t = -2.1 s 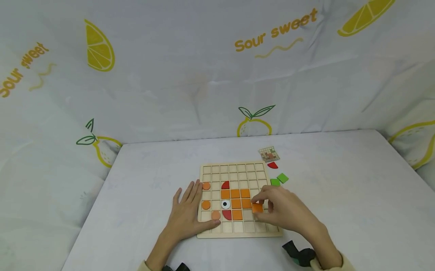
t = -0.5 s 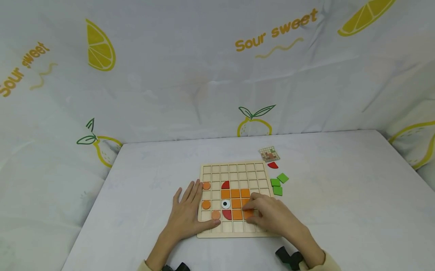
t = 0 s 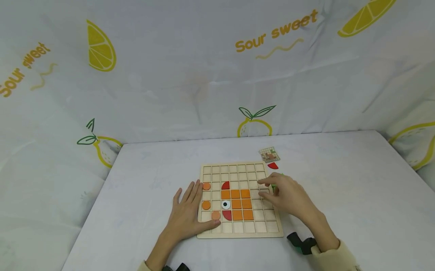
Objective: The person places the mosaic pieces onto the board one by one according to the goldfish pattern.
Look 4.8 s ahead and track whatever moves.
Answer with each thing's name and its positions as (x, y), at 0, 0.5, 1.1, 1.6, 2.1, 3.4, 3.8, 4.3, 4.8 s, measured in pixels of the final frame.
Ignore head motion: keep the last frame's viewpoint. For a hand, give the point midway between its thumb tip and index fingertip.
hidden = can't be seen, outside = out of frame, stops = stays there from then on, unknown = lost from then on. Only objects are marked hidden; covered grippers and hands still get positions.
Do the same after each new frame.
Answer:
red quarter-circle tile: (273, 166) (273, 166) (272, 166) (273, 168) (267, 182) (259, 214) stops
right hand: (265, 191) (278, 168) (277, 166) (277, 169) (271, 186) (261, 219) (261, 218) (262, 217) (263, 215)

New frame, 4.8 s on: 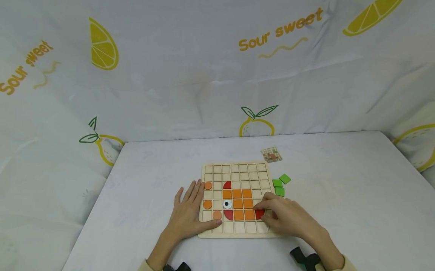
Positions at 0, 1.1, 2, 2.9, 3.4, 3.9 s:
green square tile: (277, 183) (277, 183) (278, 182) (275, 178) (260, 177) (255, 182)
right hand: (265, 215) (279, 183) (279, 184) (276, 180) (260, 179) (255, 184)

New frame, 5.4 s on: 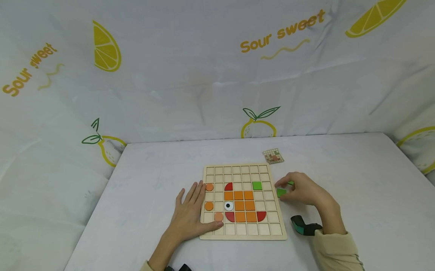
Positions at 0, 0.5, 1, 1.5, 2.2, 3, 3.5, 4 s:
green square tile: (281, 193) (281, 192) (278, 183) (267, 184) stops
green square tile: (291, 183) (291, 183) (291, 183) hidden hidden (290, 179) (275, 174) hidden
right hand: (284, 195) (285, 196) (280, 187) (269, 187) (271, 185) (293, 182) (276, 177) unknown

